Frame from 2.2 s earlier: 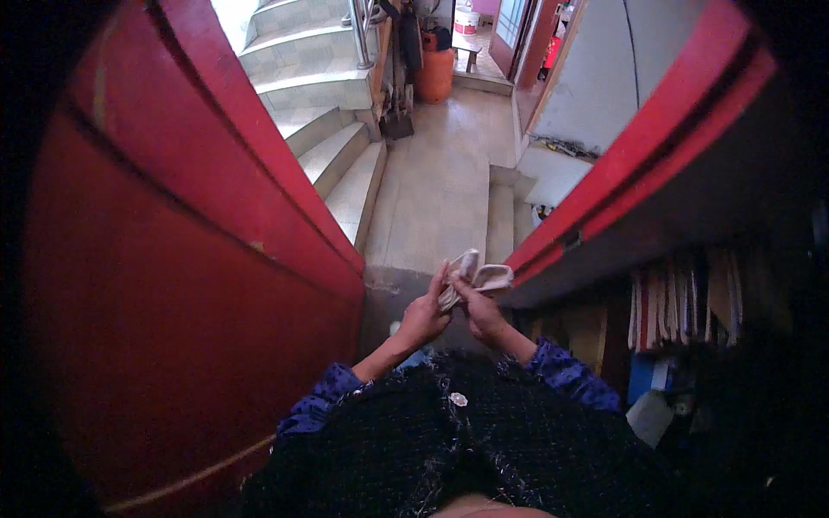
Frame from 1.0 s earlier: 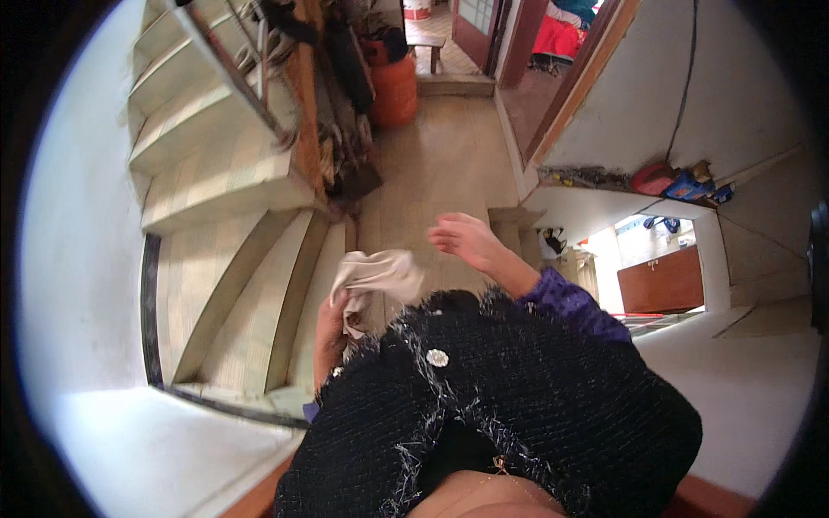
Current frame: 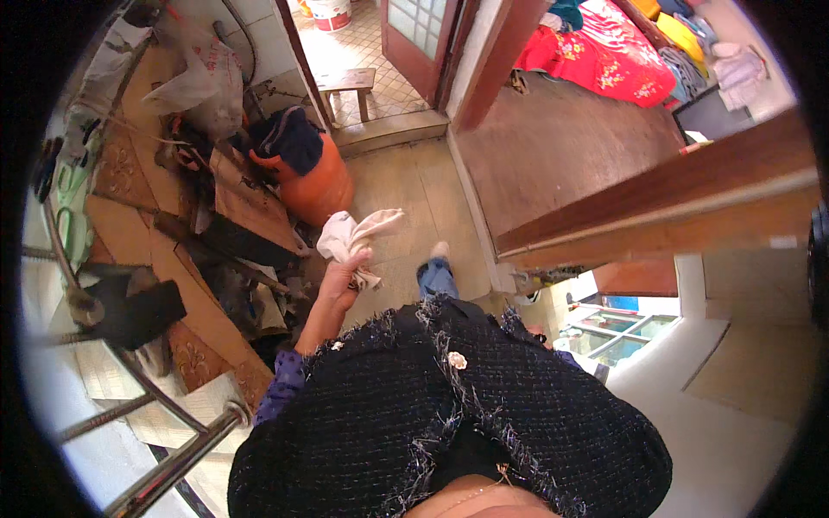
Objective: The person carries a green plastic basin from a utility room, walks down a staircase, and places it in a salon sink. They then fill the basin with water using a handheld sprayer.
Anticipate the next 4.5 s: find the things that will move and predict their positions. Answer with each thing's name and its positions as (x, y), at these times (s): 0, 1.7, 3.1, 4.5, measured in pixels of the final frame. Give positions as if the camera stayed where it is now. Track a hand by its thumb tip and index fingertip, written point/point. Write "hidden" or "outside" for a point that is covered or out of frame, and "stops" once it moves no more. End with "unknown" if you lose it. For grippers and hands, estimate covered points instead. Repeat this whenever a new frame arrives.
white socks: (352, 238) (342, 224) (324, 221) (331, 218)
left hand: (365, 251)/(365, 247) (352, 242)/(351, 233) (334, 232)/(333, 226) (343, 228)/(343, 224)
right hand: (515, 326)/(514, 327) (496, 252)/(493, 249) (534, 211)/(532, 210) (500, 184)/(499, 181)

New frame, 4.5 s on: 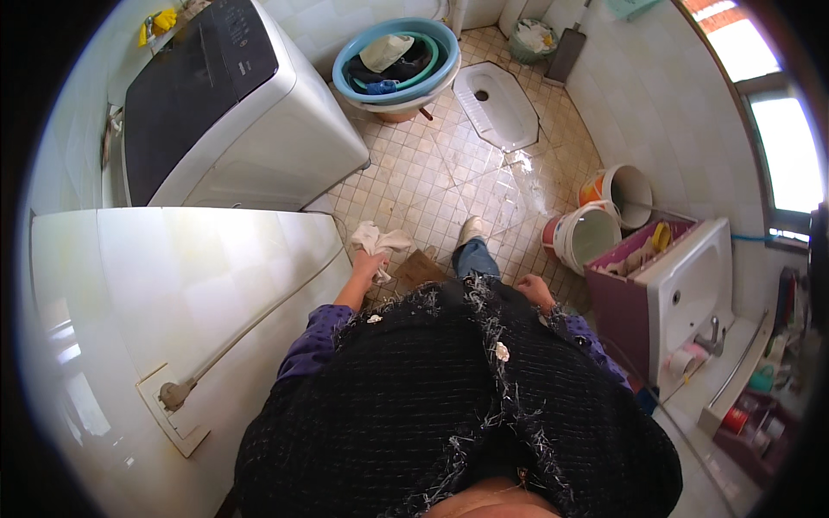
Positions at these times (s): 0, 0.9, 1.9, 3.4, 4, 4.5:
white socks: (376, 242) (343, 238) (346, 242) (425, 203) (445, 196) (446, 207)
large blue plastic basin: (395, 63) (395, 63) (377, 89) (528, 107) (528, 125) (532, 129)
green plastic basin: (392, 63) (392, 63) (392, 63) (539, 146) (521, 165) (525, 175)
bundle of dark and beige clothes: (390, 61) (390, 61) (390, 61) (533, 140) (514, 162) (518, 177)
left hand: (381, 256)/(381, 253) (343, 240)/(344, 239) (339, 231)/(347, 230) (431, 216)/(435, 219) (449, 217)/(449, 221) (448, 230)/(448, 236)
right hand: (517, 291)/(517, 288) (544, 248)/(541, 246) (475, 164)/(477, 170) (584, 222)/(586, 218) (554, 240)/(557, 243) (576, 231)/(590, 225)

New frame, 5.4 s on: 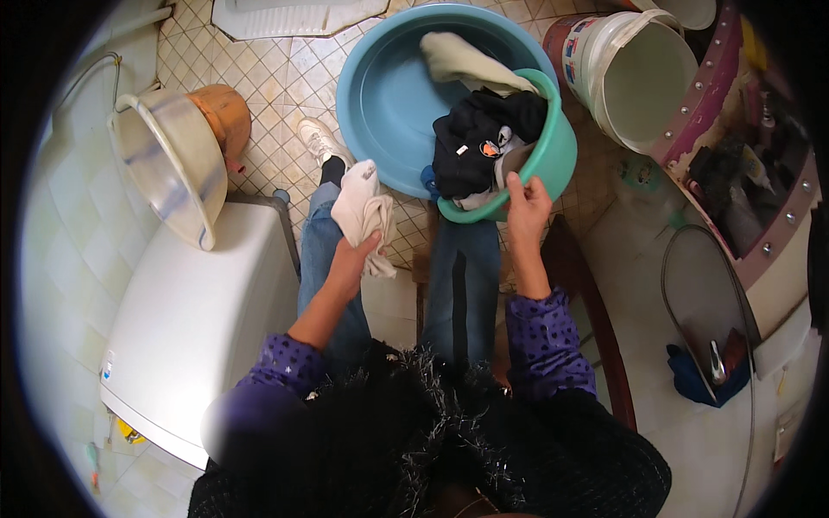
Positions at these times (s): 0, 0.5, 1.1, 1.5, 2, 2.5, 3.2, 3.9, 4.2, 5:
white socks: (364, 214) (398, 122) hidden hidden hidden hidden hidden hidden hidden hidden
green plastic basin: (516, 149) (506, 201) (525, 213) (553, 220) (496, 141) (426, 98) (499, 114) (554, 237) (570, 304) (538, 337)
bundle of dark and beige clothes: (482, 129) (468, 160) (420, 159) (417, 108) (386, 42) hidden hidden hidden hidden hidden
left hand: (380, 236)/(381, 227) (480, 244)/(497, 192) (388, 165)/(389, 143) (409, 155)/(413, 128) (387, 156)/(380, 141) (343, 141)/(349, 130) (429, 113)/(422, 105) (584, 216)/(580, 206) (604, 290)/(604, 279) (580, 336)/(581, 326)
right hand: (513, 176)/(522, 199) (520, 237)/(524, 260) (563, 250)/(561, 272) (583, 263)/(579, 287) (593, 235)/(589, 218) (547, 201)/(542, 202) (496, 275)/(490, 277) (505, 349)/(504, 349) (501, 361)/(501, 361) (507, 366)/(507, 354)

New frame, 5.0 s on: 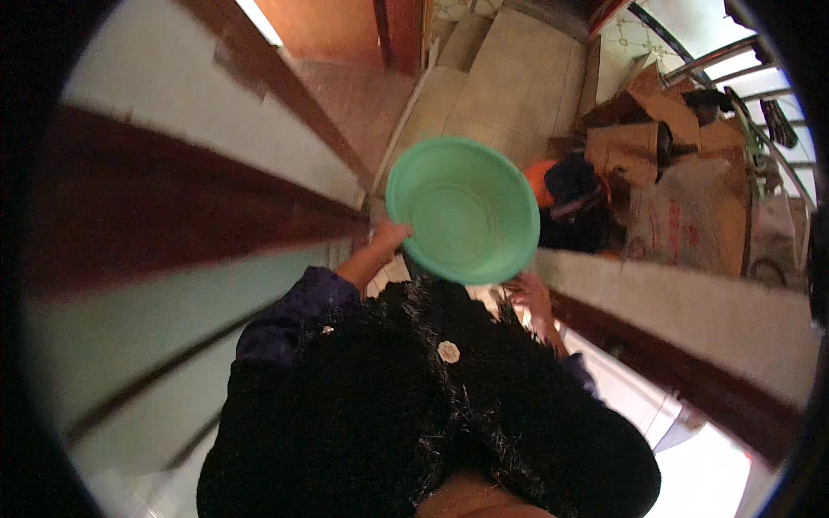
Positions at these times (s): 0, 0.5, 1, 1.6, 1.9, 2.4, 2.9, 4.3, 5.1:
green plastic basin: (462, 211) (549, 176) (557, 138) (578, 95) (576, 81) (578, 63) (547, 30) outside (452, 0)
left hand: (410, 236)/(403, 233) (488, 89)/(484, 81) unknown
right hand: (526, 279)/(516, 278) (541, 245)/(536, 244) (556, 182)/(545, 182) (593, 141)/(587, 145) (596, 120)/(592, 123) (604, 93)/(599, 95) (583, 52)/(580, 56) outside (496, 6)/(490, 10)

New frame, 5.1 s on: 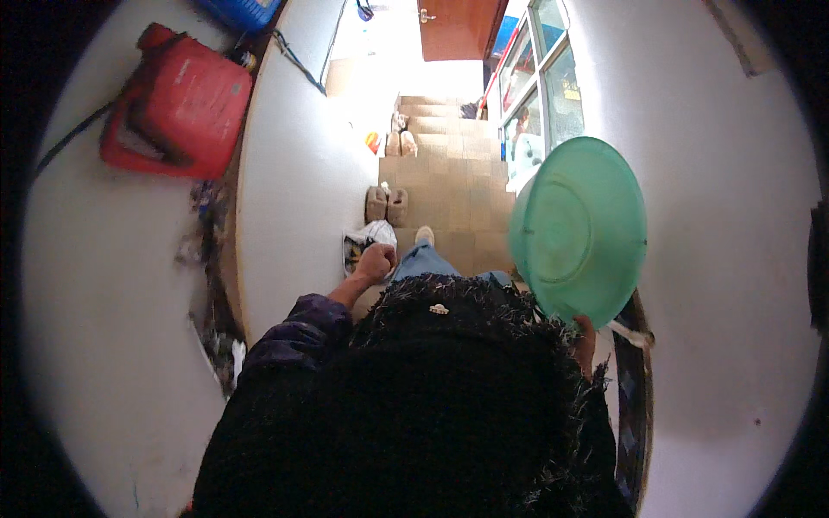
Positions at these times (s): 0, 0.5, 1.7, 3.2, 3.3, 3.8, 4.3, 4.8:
green plastic basin: (578, 234) (590, 188) (546, 150) (556, 133) (557, 134) (541, 117) (521, 100) (544, 92)
left hand: (388, 263)/(391, 267) (354, 298)/(356, 300) (399, 245)/(396, 245) (429, 245)/(427, 250) (430, 243)/(428, 249) (438, 252)/(436, 257) (430, 210)/(430, 213) (455, 103)/(458, 106)
right hand: (576, 318)/(573, 304) (605, 253)/(599, 252) (559, 208)/(554, 208) (579, 180)/(570, 185) (577, 181)/(568, 185) (573, 159)/(564, 168) (548, 146)/(545, 147) (538, 130)/(535, 131)

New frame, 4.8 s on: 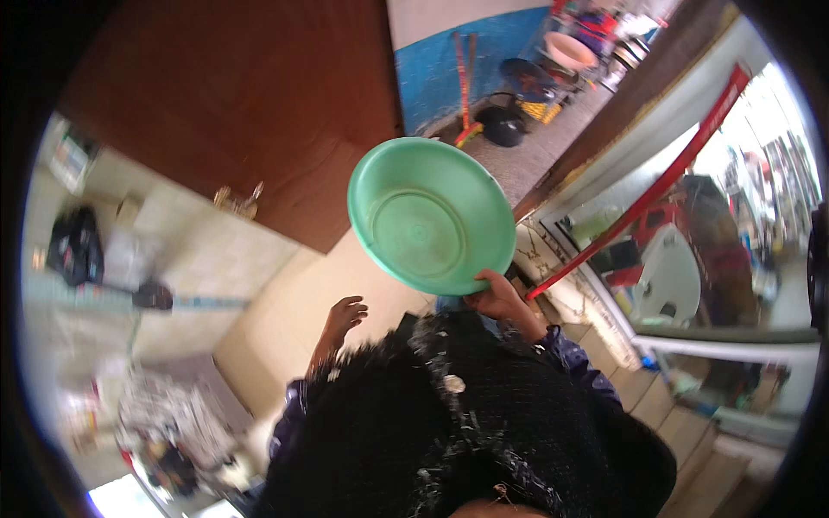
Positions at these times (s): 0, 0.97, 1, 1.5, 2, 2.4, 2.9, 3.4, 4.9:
green plastic basin: (431, 216) (423, 151) (425, 152) (463, 98) (518, 106) (560, 112) (618, 150) (675, 170) (675, 267)
handheld sink sprayer: hidden hidden hidden hidden (628, 293) (628, 293) (628, 293) (628, 293) (645, 300)
left hand: (349, 308)/(352, 303) (348, 165)/(359, 166) (353, 161)/(364, 163) (419, 111)/(421, 112) (478, 104)/(479, 109) (526, 104)/(522, 110) (591, 125)/(586, 129) (650, 142)/(651, 147) (670, 237)/(668, 240)
right hand: (467, 278)/(461, 276) (441, 193)/(440, 198) (443, 191)/(441, 196) (472, 138)/(473, 138) (537, 158)/(532, 155) (561, 178)/(559, 179) (571, 229)/(570, 227) (650, 232)/(648, 232) (644, 292)/(644, 308)

